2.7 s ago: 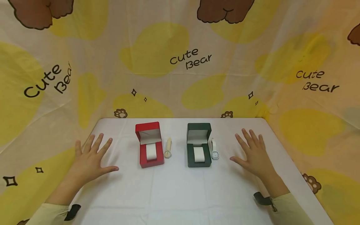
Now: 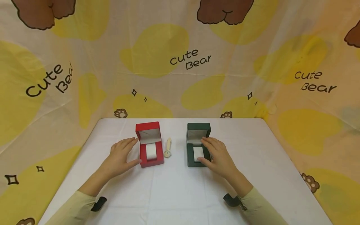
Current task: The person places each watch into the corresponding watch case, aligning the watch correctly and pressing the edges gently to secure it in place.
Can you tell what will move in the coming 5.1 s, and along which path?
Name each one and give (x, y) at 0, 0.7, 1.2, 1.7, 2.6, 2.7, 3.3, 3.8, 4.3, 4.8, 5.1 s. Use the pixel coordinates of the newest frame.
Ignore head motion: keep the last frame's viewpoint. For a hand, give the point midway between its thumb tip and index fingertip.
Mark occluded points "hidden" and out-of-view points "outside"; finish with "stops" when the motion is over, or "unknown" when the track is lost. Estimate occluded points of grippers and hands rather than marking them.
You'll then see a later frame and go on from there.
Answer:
left hand: (137, 150) (141, 151) (146, 151) (148, 151) (149, 151) (149, 151) (149, 151) (149, 152) (149, 151) stops
right hand: (198, 150) (186, 152) (178, 153) (172, 155) (166, 153) (166, 153) (166, 153) (165, 152) (166, 150) stops

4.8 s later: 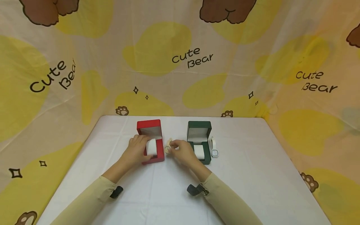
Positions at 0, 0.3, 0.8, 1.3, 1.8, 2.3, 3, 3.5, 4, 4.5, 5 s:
cream-strap round watch: (168, 149) (169, 149) (173, 150) (180, 153) (185, 155) (186, 154) (183, 158) (182, 159) (181, 159) (180, 157) (178, 153)
white watch cushion: (151, 148) (150, 146) (154, 148) (160, 151) (166, 153) (168, 154) (173, 159) (175, 160) (176, 160) (175, 159) (173, 156)
left hand: (149, 148) (148, 147) (153, 148) (159, 152) (163, 153) (166, 155) (171, 159) (173, 161) (175, 160) (174, 159) (171, 157)
right hand: (167, 147) (169, 148) (173, 149) (181, 152) (185, 155) (186, 154) (183, 157) (182, 157) (182, 157) (181, 157) (180, 161)

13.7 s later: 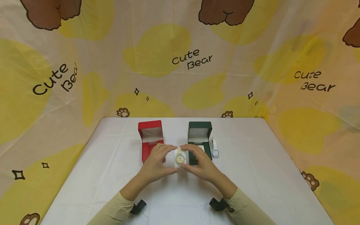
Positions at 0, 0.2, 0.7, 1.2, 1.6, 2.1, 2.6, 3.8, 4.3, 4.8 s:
cream-strap round watch: (180, 159) (180, 159) (179, 158) (177, 156) (173, 153) (169, 151) (161, 149) (152, 144) stops
white watch cushion: (180, 159) (180, 159) (179, 158) (177, 156) (174, 153) (169, 151) (161, 149) (152, 146) stops
left hand: (176, 160) (176, 160) (174, 159) (172, 157) (168, 155) (163, 152) (156, 150) (147, 147) stops
right hand: (179, 158) (180, 157) (180, 158) (179, 156) (176, 153) (171, 151) (164, 148) (154, 145) stops

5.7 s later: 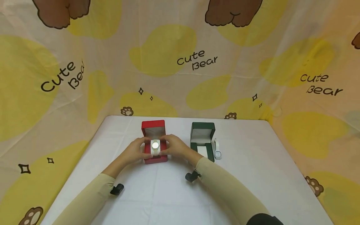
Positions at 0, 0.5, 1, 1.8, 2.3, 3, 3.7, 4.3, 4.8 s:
left hand: (150, 148) (150, 148) (150, 148) (150, 149) (150, 149) (140, 145) (137, 136) (139, 129) (140, 126)
right hand: (157, 147) (157, 147) (157, 147) (156, 148) (157, 147) (163, 141) (163, 130) (163, 125) (162, 124)

